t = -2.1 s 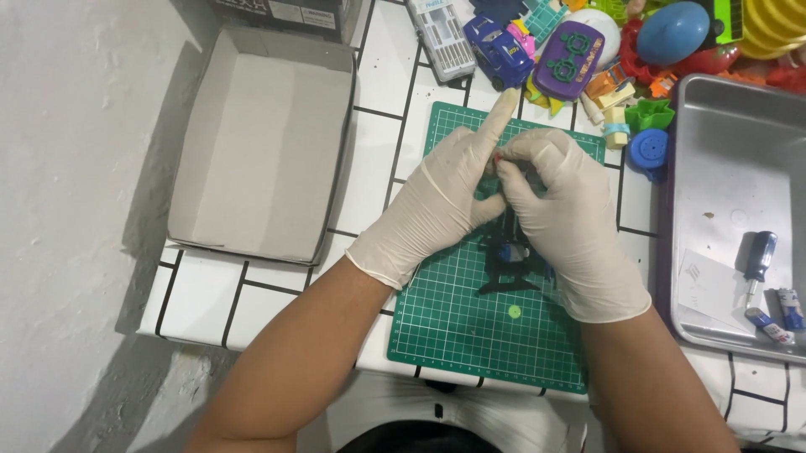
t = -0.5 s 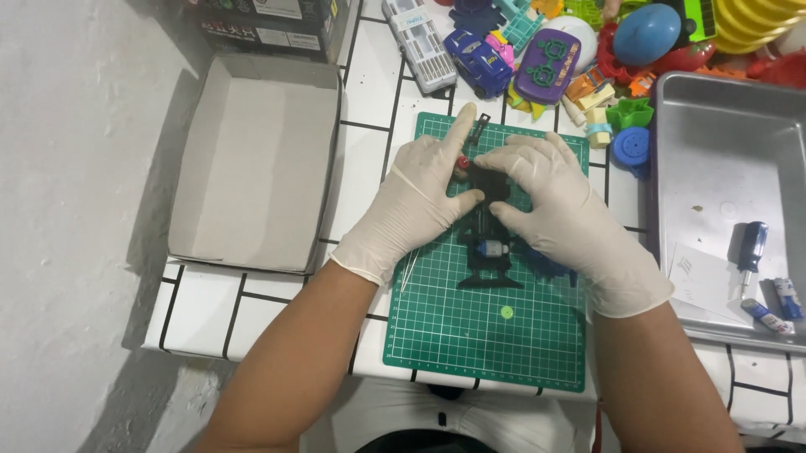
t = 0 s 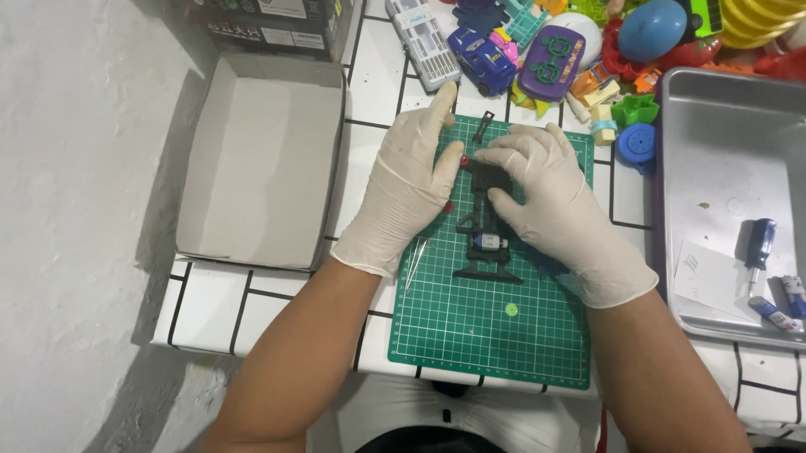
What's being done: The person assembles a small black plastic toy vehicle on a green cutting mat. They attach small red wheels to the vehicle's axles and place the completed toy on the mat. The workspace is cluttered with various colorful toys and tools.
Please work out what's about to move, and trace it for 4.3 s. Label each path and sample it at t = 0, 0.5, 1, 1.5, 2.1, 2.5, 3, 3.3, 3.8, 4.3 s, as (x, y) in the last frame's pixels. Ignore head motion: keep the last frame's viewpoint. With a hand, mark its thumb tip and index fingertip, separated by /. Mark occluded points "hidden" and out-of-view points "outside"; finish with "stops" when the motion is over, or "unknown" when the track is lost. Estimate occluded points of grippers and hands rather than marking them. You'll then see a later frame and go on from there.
small red wheel: (448, 206) (444, 206) (484, 222) (525, 239) (510, 272) (509, 271) (509, 271) (509, 271) hidden hidden
left hand: (455, 145)/(452, 87) (439, 118)/(435, 77) (507, 252)/(515, 174) (493, 240)/(502, 176) (491, 239)/(504, 174) (491, 238)/(504, 174) (492, 238)/(503, 176) (493, 241)/(503, 177) (463, 131)/(455, 73) (444, 126)/(455, 81)
right hand: (494, 193)/(480, 158) (446, 208)/(457, 200) (560, 191)/(556, 179) (527, 247)/(514, 234) (513, 282)/(500, 271) (513, 282)/(500, 269) (520, 289)/(512, 264) (516, 269)/(520, 250) (449, 249)/(439, 244) (437, 250)/(432, 243)

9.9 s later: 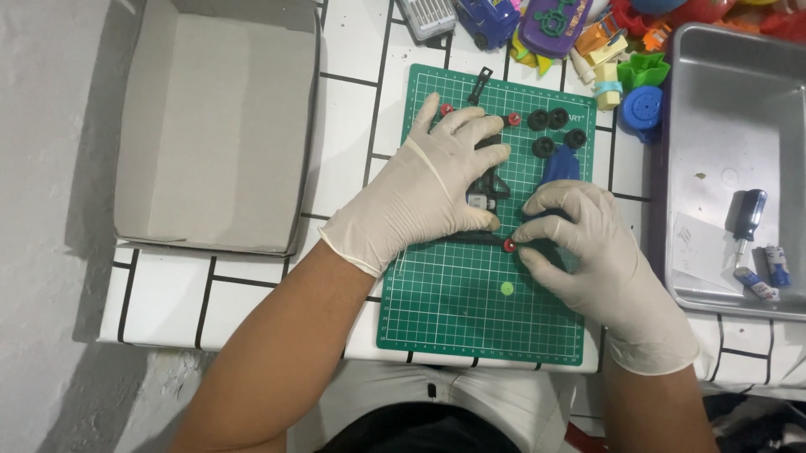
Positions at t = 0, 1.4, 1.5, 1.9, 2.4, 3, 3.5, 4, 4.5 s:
black toy car chassis: (485, 184) (486, 184) (487, 184) (487, 184) (499, 189) (506, 227) stops
left hand: (495, 227)/(504, 156) (497, 229)/(505, 156) (497, 229)/(504, 157) (498, 229)/(506, 157) (514, 238)/(531, 146) (461, 110)/outside (468, 92)/(461, 3) (515, 152)/(494, 145) (515, 153)/(503, 156)
right hand: (519, 250)/(520, 238) (512, 242)/(518, 242) (512, 242)/(519, 244) (512, 243)/(522, 243) (555, 216)/(552, 189) (482, 208)/(474, 172) (444, 169)/(445, 163) (507, 160)/(521, 141) (499, 165)/(510, 146)

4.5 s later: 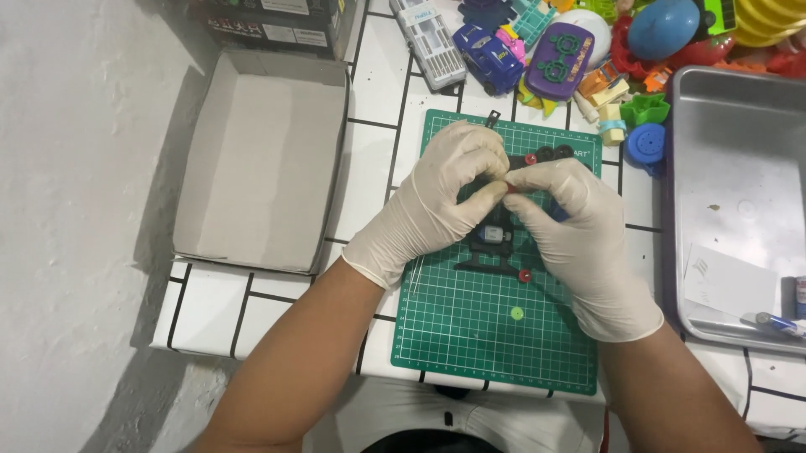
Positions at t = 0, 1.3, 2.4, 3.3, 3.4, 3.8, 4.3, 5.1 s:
black toy car chassis: (495, 221) (489, 192) (483, 178) (493, 187) stops
small red wheel: (510, 187) (457, 269) (456, 269) (456, 269) (456, 269) (455, 270) (454, 272) hidden
left hand: (515, 186)/(505, 188) (504, 210)/(493, 136) (470, 128)/(464, 91) (497, 202)/(501, 151) (493, 205)/(500, 156) (492, 198)/(500, 159) stops
right hand: (500, 196)/(509, 179) (457, 281)/(454, 265) (426, 244)/(432, 239) (464, 270)/(456, 265) (462, 269)/(456, 265) (458, 267)/(452, 263) (453, 266)/(452, 264) (452, 268)/(463, 264)

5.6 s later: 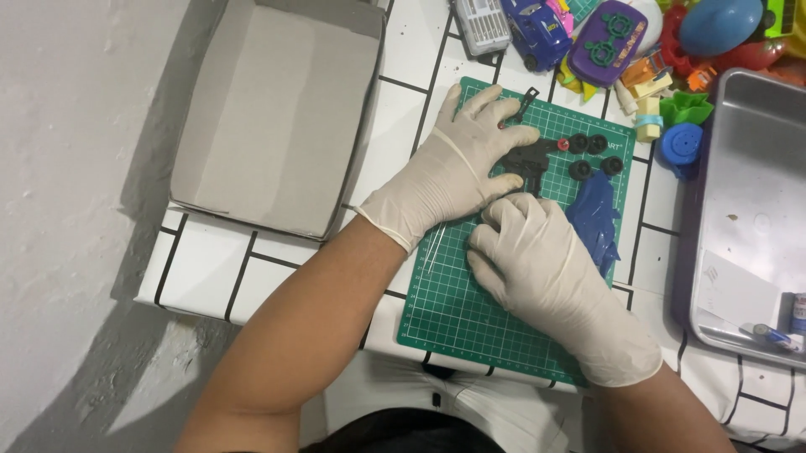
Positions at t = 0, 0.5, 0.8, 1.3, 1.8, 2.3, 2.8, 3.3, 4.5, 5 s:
black toy car chassis: (529, 177) (528, 177) (530, 176) (530, 176) (531, 176) (529, 198) (545, 192) (545, 191) (521, 201) (521, 201)
left hand: (522, 183)/(536, 138) (522, 180)/(537, 138) (522, 181)/(538, 139) (519, 181)/(537, 139) (520, 181)/(537, 139) (524, 184)/(537, 128) (537, 165)/(559, 111) (546, 161)/(576, 126) (538, 155)/(552, 122) (522, 138)/(530, 114)
right hand: (472, 249)/(493, 253) (486, 258)/(482, 242) (483, 254)/(479, 248) (478, 253)/(486, 251) (476, 252)/(488, 250) (605, 159)/(615, 130) (657, 166)/(658, 129) (667, 174)/(635, 163) (570, 178)/(584, 145) (627, 159)/(687, 104)

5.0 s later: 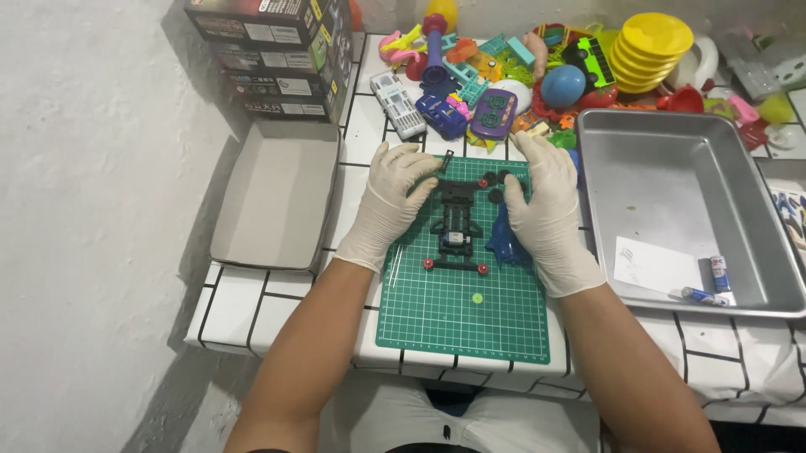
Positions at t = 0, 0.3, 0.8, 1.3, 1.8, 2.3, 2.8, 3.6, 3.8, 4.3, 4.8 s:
black toy car chassis: (456, 224) (456, 224) (459, 227) (447, 239) (427, 251) (426, 238) stops
small red wheel: (482, 269) (482, 269) (488, 267) (490, 268) (475, 243) (470, 222) (461, 223) stops
small red wheel: (428, 263) (428, 263) (433, 268) (444, 288) (462, 289) (465, 269) (457, 271) stops
left hand: (440, 180)/(442, 164) (439, 194)/(442, 177) (458, 205)/(458, 181) (438, 213)/(433, 187) (400, 238)/(383, 219) (404, 228)/(374, 214) (401, 226)/(383, 202) (393, 227)/(393, 221) (393, 228)/(395, 221) (396, 234)/(398, 226) (397, 233)/(399, 226)
right hand: (512, 178)/(522, 134) (517, 180)/(526, 146) (512, 188)/(515, 157) (520, 187)/(522, 156) (511, 199)/(505, 175) (383, 331)/(374, 289) (397, 343)/(392, 298) (403, 332)/(402, 285) (396, 340)/(394, 288) (413, 328)/(410, 298) (419, 365)/(422, 323)

